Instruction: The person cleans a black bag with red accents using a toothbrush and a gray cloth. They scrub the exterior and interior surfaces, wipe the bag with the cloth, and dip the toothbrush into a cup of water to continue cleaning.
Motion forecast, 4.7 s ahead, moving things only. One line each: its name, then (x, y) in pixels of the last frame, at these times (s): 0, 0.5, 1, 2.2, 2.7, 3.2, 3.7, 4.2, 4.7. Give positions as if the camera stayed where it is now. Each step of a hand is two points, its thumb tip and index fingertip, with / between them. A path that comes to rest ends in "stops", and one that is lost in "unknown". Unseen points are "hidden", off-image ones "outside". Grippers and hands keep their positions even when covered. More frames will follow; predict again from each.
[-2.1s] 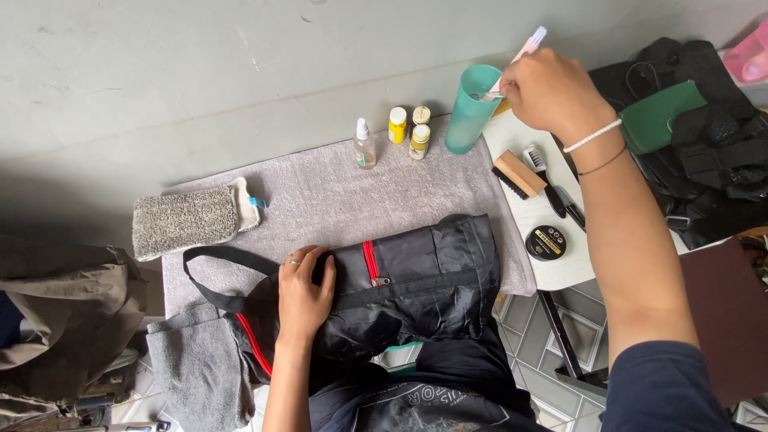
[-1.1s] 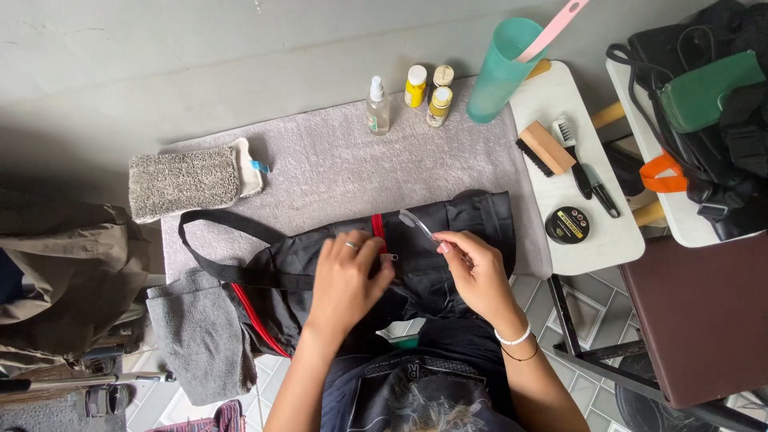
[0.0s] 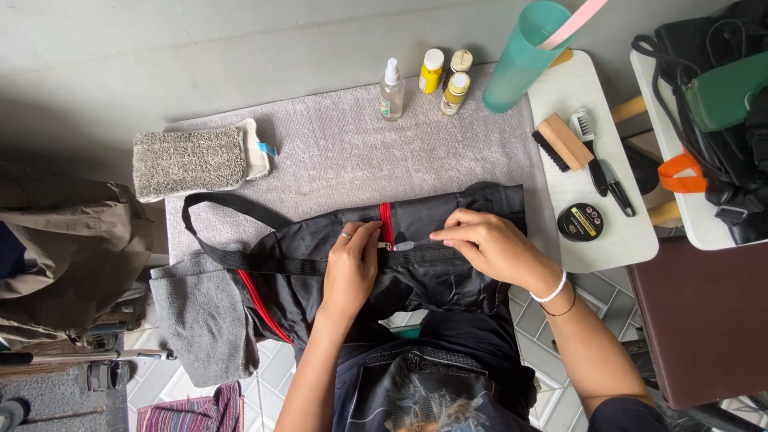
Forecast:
clear toothbrush: (430, 241) (436, 241) (445, 242) (471, 226) (482, 233) (484, 223) (477, 208) (467, 216) (460, 215)
right hand: (447, 240)/(435, 241) (455, 236)/(443, 241) (463, 236)/(452, 241) (490, 225)/(480, 228) (505, 233)/(493, 236) (506, 224)/(494, 227) (495, 212)/(484, 214) (485, 216)/(472, 218) (478, 213)/(466, 214)

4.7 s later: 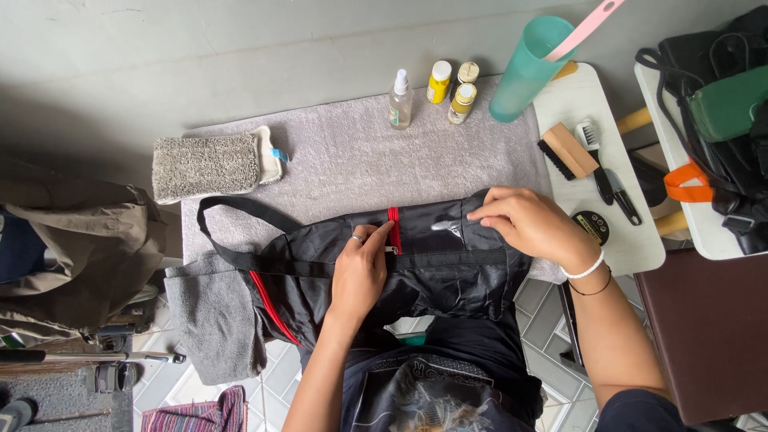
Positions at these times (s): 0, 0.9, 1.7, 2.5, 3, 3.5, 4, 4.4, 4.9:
clear toothbrush: (466, 221) (446, 217) (434, 221) (429, 220) (429, 214) (438, 210) (445, 210) (453, 210) (463, 214)
right hand: (484, 219)/(471, 221) (464, 216)/(453, 218) (450, 217)/(439, 221) (445, 219)/(432, 219) (448, 215)/(436, 214) (455, 211)/(442, 210) (462, 211)/(449, 209) (471, 211)/(459, 212) (481, 215)/(469, 215)

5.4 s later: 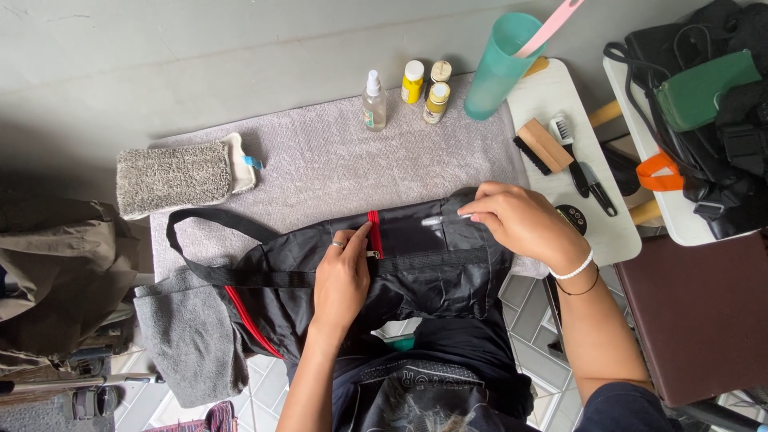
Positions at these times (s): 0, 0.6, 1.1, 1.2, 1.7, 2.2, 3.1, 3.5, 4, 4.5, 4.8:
clear toothbrush: (456, 217) (466, 222) (462, 199) (461, 211) (463, 200) (468, 209) (454, 198) (450, 202) (443, 212) (438, 207) (432, 211)
right hand: (476, 214)/(464, 216) (487, 217)/(474, 221) (480, 198)/(468, 199) (480, 209)/(468, 210) (482, 200)/(468, 198) (490, 208)/(476, 208) (470, 199)/(459, 199) (467, 204)/(456, 204) (460, 212)/(448, 211) (457, 207)/(444, 208) (450, 210)/(438, 211)

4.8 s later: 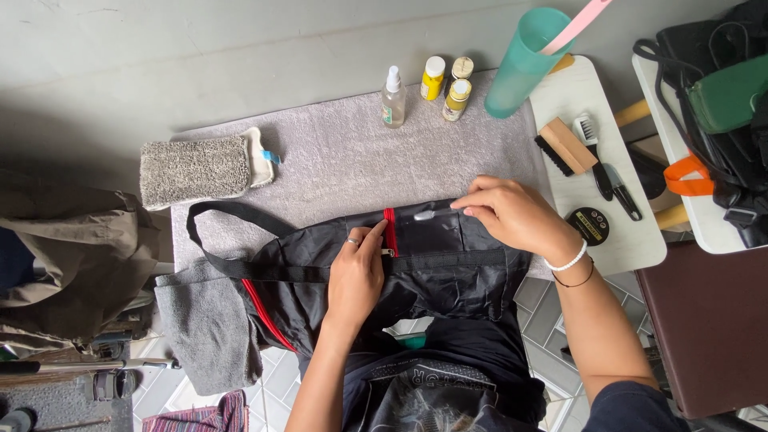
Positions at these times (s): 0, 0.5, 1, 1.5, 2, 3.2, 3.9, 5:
clear toothbrush: (449, 210) (444, 215) (433, 208) (429, 207) (439, 214) (455, 210) (465, 209) (485, 205)
right hand: (468, 210)/(455, 210) (464, 213)/(450, 214) (452, 208)/(440, 207) (446, 208)/(432, 205) (460, 213)/(445, 213) (474, 211)/(460, 208) (484, 211)/(470, 210) (507, 205)/(494, 205)

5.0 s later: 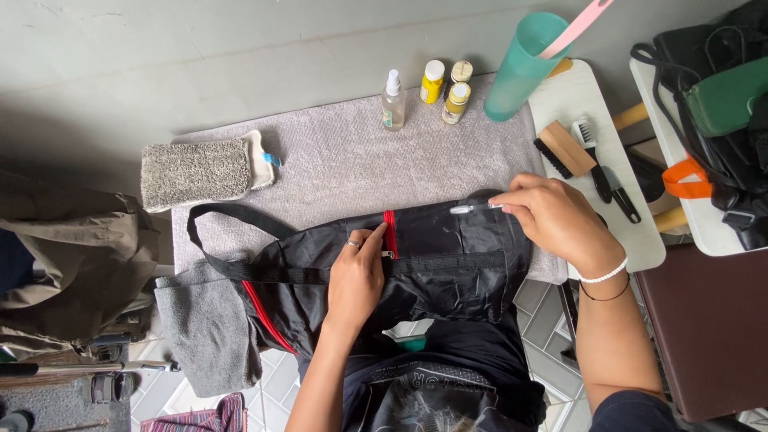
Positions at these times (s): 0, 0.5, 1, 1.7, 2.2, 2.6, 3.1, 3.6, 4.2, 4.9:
clear toothbrush: (485, 206) (484, 211) (483, 211) (487, 228) (462, 211) (425, 218) (420, 182) (429, 169) stops
gray cloth: (208, 329) (208, 329) (208, 329) (208, 329) (208, 329) (208, 329) (208, 329) (208, 322) (383, 330) (434, 252)
left hand: (376, 246)/(386, 227) (376, 246)/(386, 227) (377, 245)/(387, 227) (377, 245)/(387, 226) (377, 245)/(387, 227) (376, 245)/(386, 226) (374, 244)/(383, 226) (203, 308)/(165, 319) (360, 334)/(338, 310) (390, 246)/(364, 213)
right hand: (507, 207)/(494, 207) (505, 210)/(493, 212) (505, 211)/(493, 214) (508, 223)/(498, 229) (479, 208)/(468, 210) (441, 214)/(429, 215) (434, 185)/(428, 186) (454, 233)/(447, 222) (420, 387)/(408, 272) (402, 247)/(399, 228)

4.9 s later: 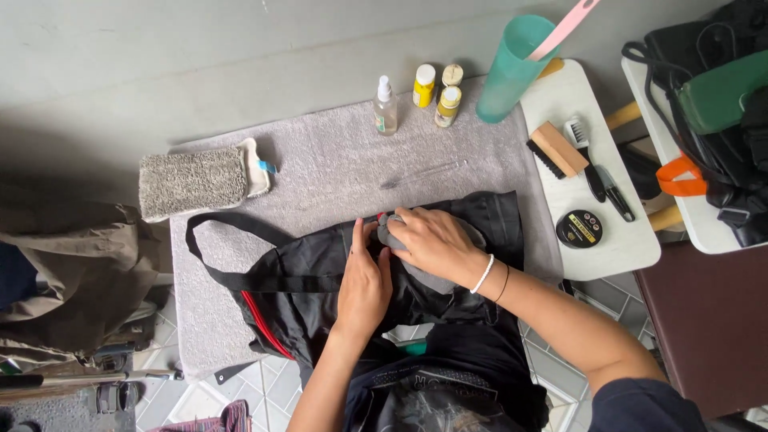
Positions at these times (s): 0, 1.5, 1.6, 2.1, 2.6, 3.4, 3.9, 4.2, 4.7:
gray cloth: (430, 254) (464, 240) (472, 237) (383, 252) (404, 241) (395, 284) (135, 310) (201, 299) (200, 322)
black bag with red zippers: (386, 274) (392, 269) (393, 273) (389, 296) (378, 285) (351, 293) (351, 293) (375, 288) (398, 305)
left hand: (385, 250)/(358, 218) (421, 265)/(359, 214) (422, 265)/(359, 213) (391, 271)/(311, 225) (396, 270)/(324, 225) (430, 326)/(379, 253) (165, 332)/(119, 317) (214, 323)/(167, 299) (309, 285)/(307, 271)
right hand: (398, 250)/(394, 231) (441, 217)/(436, 197) (447, 215)/(445, 197) (360, 244)/(345, 221) (381, 231)/(375, 207) (419, 302)/(400, 239) (442, 247)/(444, 223) (447, 235)/(435, 201) (478, 258)/(474, 254)

